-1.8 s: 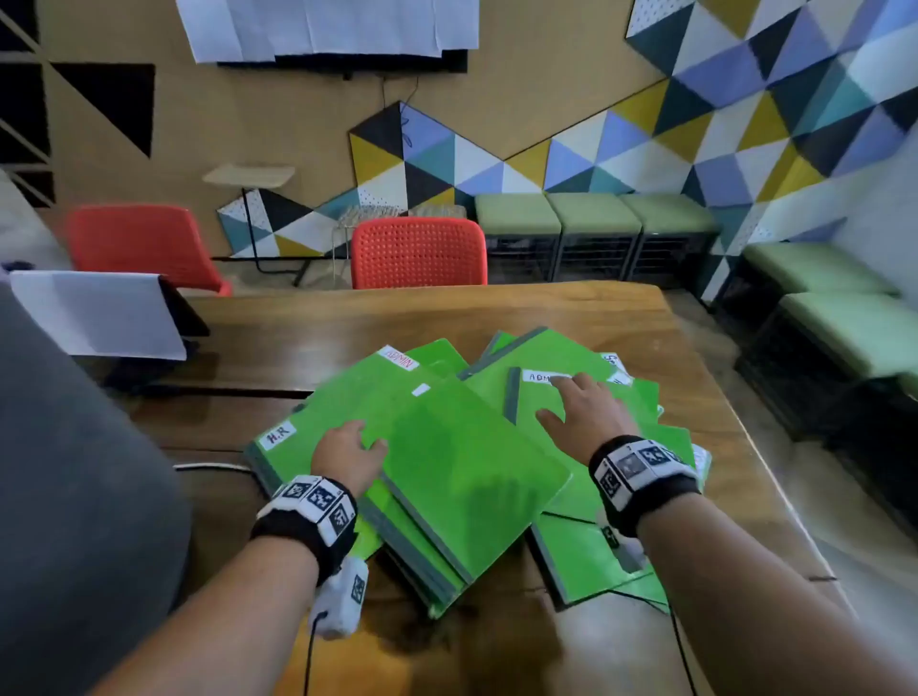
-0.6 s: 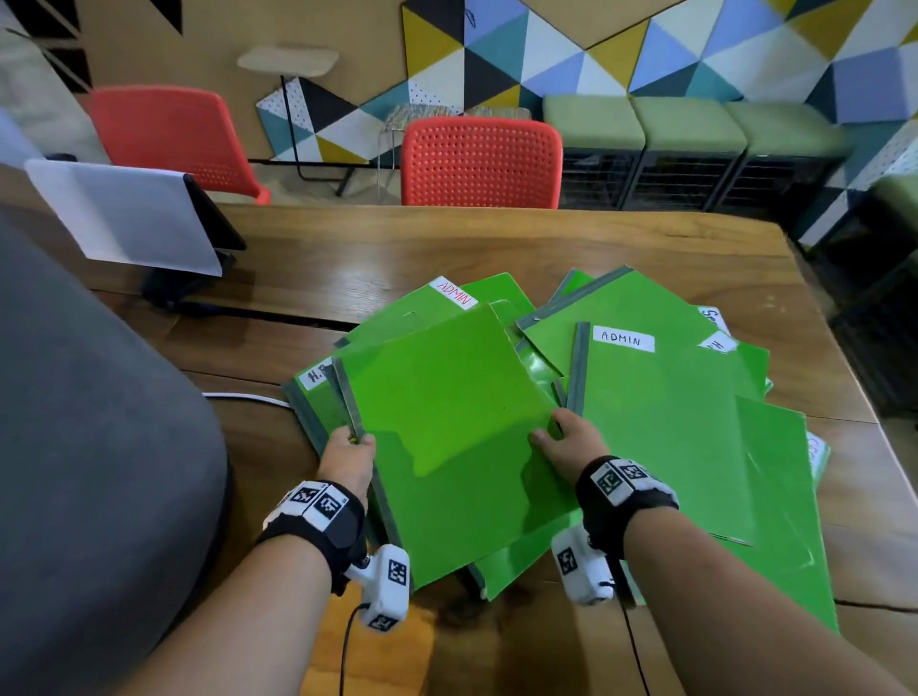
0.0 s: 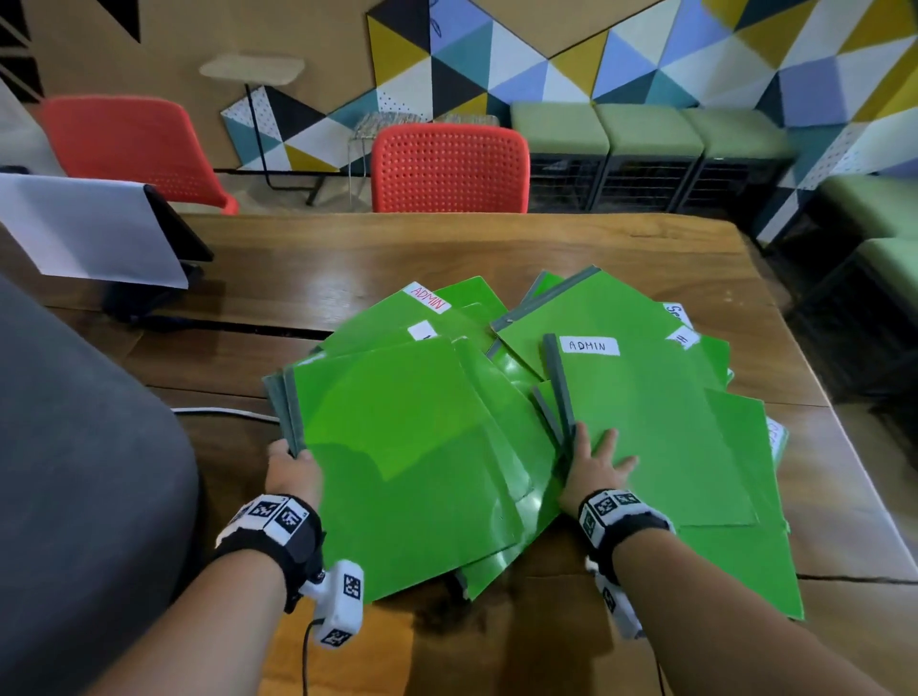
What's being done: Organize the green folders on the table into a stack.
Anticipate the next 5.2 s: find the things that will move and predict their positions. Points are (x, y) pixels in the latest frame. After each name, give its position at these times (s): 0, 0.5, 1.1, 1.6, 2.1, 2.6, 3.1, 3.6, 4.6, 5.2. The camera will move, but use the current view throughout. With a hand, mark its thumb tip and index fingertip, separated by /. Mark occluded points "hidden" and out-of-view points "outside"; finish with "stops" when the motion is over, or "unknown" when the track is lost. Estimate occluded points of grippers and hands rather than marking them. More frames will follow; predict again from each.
green folder with black ADMIN label: (648, 428) (517, 457) (454, 482) (435, 435) (429, 438) (414, 564) (386, 614) (410, 632) (400, 598) (400, 598)
plain green folders: (406, 462) (407, 515) hidden hidden hidden hidden hidden hidden hidden hidden
green folder with corner H.R. label: (281, 402) (352, 410) (348, 365) (343, 317) hidden hidden hidden hidden hidden hidden
green folder with torn label: (746, 466) (746, 466) (746, 466) (746, 466) (746, 466) (746, 466) (746, 466) (746, 466) (697, 506) (735, 487)
left hand: (301, 455)/(296, 448) (372, 484)/(351, 455) (395, 470)/(355, 467) (356, 457)/(348, 421) (346, 488)/(322, 429) (318, 570)/(293, 531) (292, 625)/(256, 597) (300, 655)/(272, 645) (438, 491)/(408, 483) (597, 479)/(561, 465)
right hand: (577, 492)/(575, 424) (486, 550)/(482, 508) (514, 491)/(533, 446) (504, 439)/(534, 393) (532, 474)/(532, 420) (495, 574)/(502, 507) (481, 637)/(470, 557) (503, 661)/(500, 579) (611, 517)/(627, 506) (737, 499)/(753, 479)

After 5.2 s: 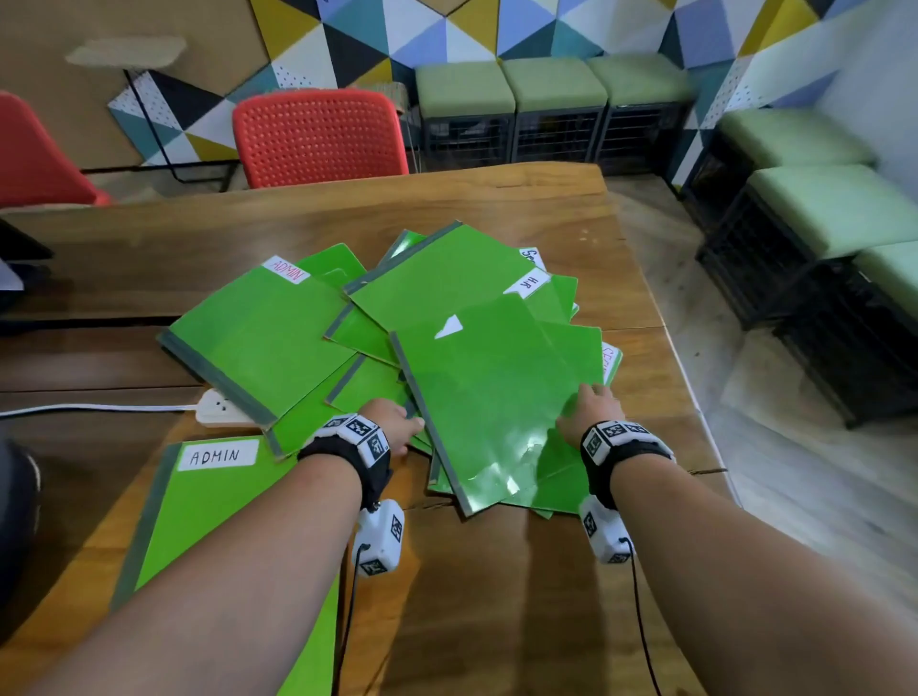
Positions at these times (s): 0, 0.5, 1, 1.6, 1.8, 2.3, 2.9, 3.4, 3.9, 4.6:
green folder with torn label: (488, 402) (488, 415) (439, 443) (484, 459) (490, 461) (469, 397) (445, 369) (405, 361) (426, 390) (413, 348)
green folder with side H.R. label: (442, 280) (442, 280) (442, 280) (399, 289) (380, 300) (338, 342) (345, 330) (321, 328) hidden hidden
green folder with red ADMIN label: (258, 337) (258, 337) (258, 337) (258, 337) (258, 337) (258, 337) (258, 337) (258, 337) (257, 339) (216, 312)
left hand: (424, 419)/(401, 413) (417, 426)/(408, 393) (360, 443)/(354, 436) (349, 363)/(354, 329) (343, 365)/(338, 357) (317, 365)/(326, 344) (313, 342)/(297, 338) (305, 372)/(306, 366) (234, 387)/(216, 398) (150, 365)/(150, 341)
right hand: (561, 420)/(580, 401) (554, 414)/(585, 408) (517, 413)/(524, 389) (540, 405)/(551, 381) (550, 395)/(554, 369) (520, 367)/(539, 353) (502, 359)/(515, 350) (456, 352)/(480, 347) (469, 368)/(493, 352) (463, 333)/(490, 322)

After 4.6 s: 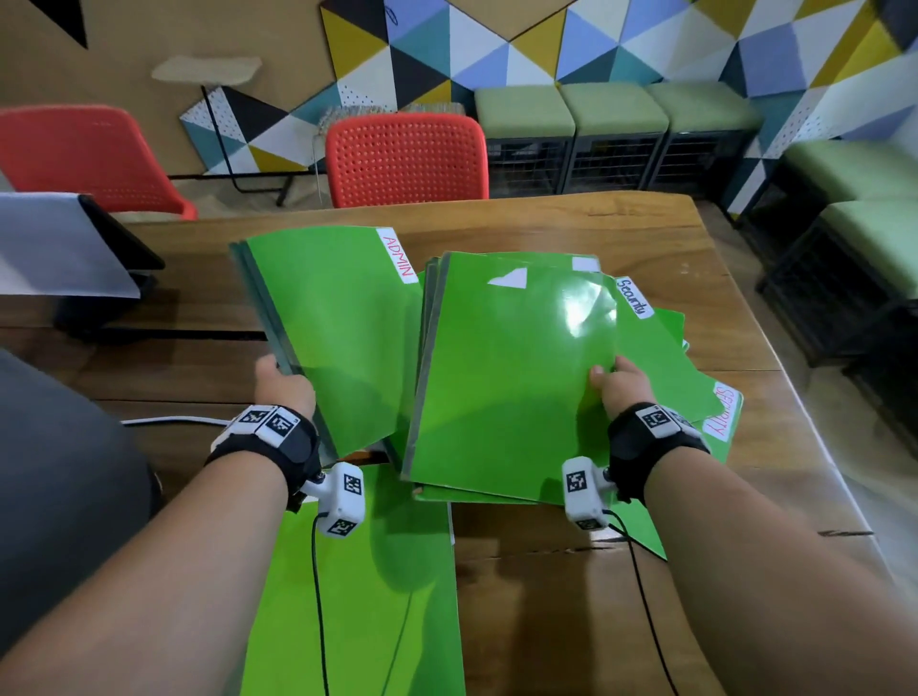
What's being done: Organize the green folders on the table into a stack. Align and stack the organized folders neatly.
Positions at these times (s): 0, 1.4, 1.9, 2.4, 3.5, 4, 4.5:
green folder with torn label: (509, 376) (593, 389) (597, 389) (584, 323) (429, 492) (392, 546) (357, 598)
green folder with black Security label: (645, 337) (645, 337) (620, 281) (678, 171) hidden hidden hidden
left hand: (285, 386)/(282, 361) (536, 385)/(533, 380) (551, 384)/(519, 356) (506, 360)/(498, 314) (334, 514)/(314, 503) unknown
right hand: (594, 371)/(615, 359) (670, 387)/(677, 354) (656, 404)/(667, 364) (659, 357)/(681, 323) (512, 481)/(523, 482) unknown

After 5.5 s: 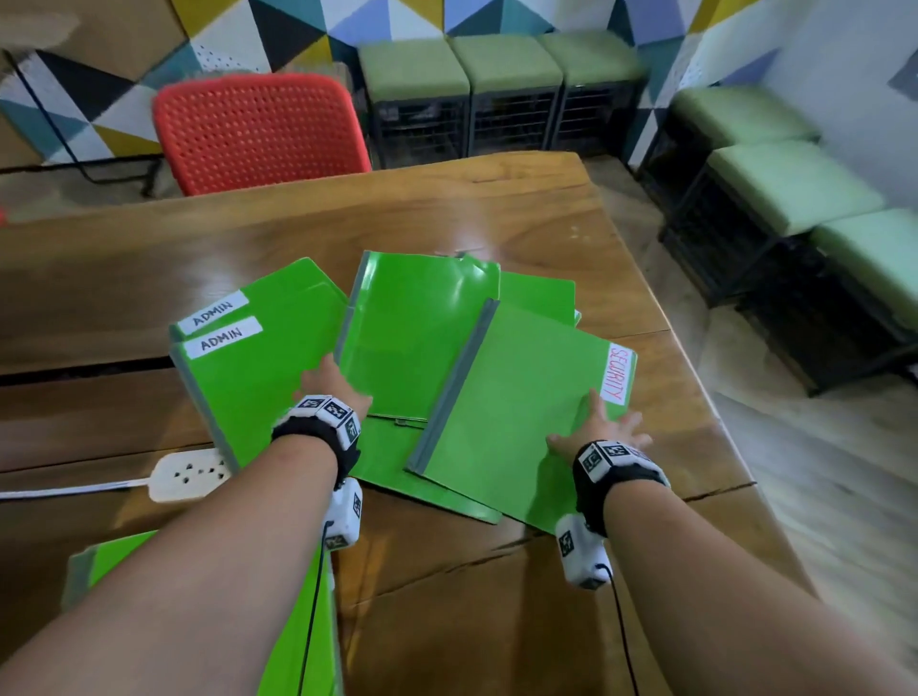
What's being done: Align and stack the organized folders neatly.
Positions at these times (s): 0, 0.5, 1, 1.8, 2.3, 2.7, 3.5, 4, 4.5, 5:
pair of green ADMIN folders: (265, 359) (265, 359) (265, 359) (265, 359) (284, 375) (253, 326) (469, 245) (522, 297) (445, 289) (420, 235)
green folder with red SECURITY label: (524, 413) (471, 365) (449, 354) (424, 380) (438, 409) (433, 366) (494, 369) (540, 405) (478, 413) (431, 369)
second green SECURITY folder: (413, 330) (412, 287) (468, 215) hidden hidden hidden hidden hidden hidden hidden
third green SECURITY folder: (538, 294) (538, 294) (538, 294) (538, 294) (538, 294) (538, 294) (538, 294) (442, 325) (486, 276) (437, 196)
left hand: (368, 402)/(329, 362) (356, 395)/(366, 388) (357, 401)/(345, 366) (296, 398)/(290, 354) (245, 400)/(229, 397) (198, 360)/(174, 345) (432, 355)/(390, 339) (420, 372)/(379, 355) (415, 402)/(387, 373) (351, 380)/(318, 321)
right hand: (552, 442)/(590, 402) (517, 395)/(545, 353) (502, 389)/(545, 353) (503, 374)/(512, 359) (518, 393)/(532, 373) (516, 349)/(519, 338) (577, 367)/(594, 352) (626, 403)/(635, 396) (552, 390)/(566, 372) (535, 357)/(548, 294)

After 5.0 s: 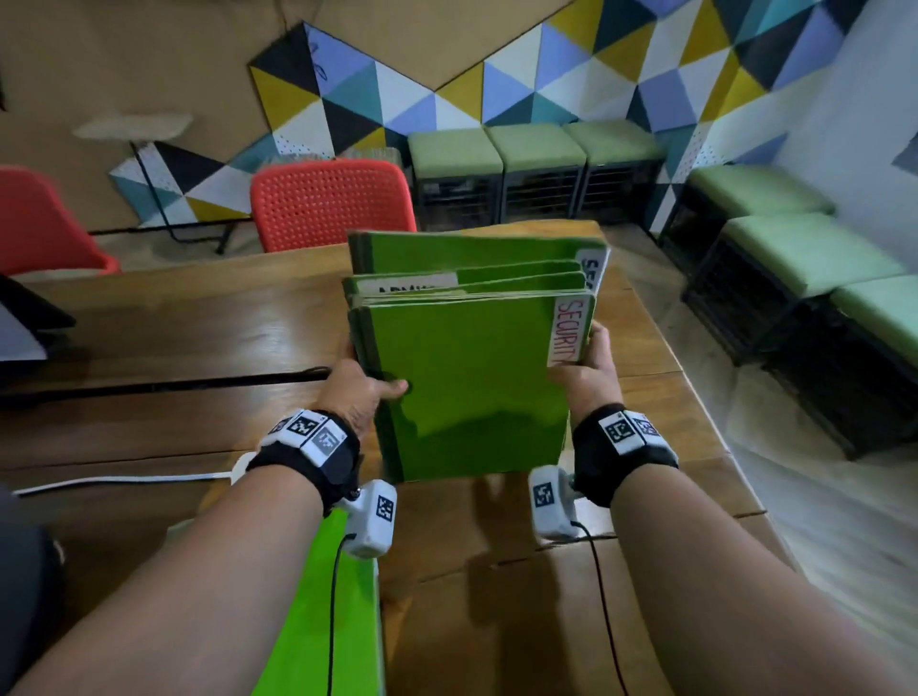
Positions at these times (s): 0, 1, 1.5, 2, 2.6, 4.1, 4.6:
green folder with red SECURITY label: (470, 385) (321, 600) (276, 663) (287, 667) (227, 540) (399, 505) (571, 452)
left hand: (408, 389)/(386, 341) (204, 637)/(178, 629) (173, 676)/(141, 676) (202, 655)/(174, 661) (145, 591)/(134, 542) (327, 557)/(295, 578) (526, 477)/(473, 470)
right hand: (556, 376)/(567, 327) (411, 556)/(408, 556) unknown

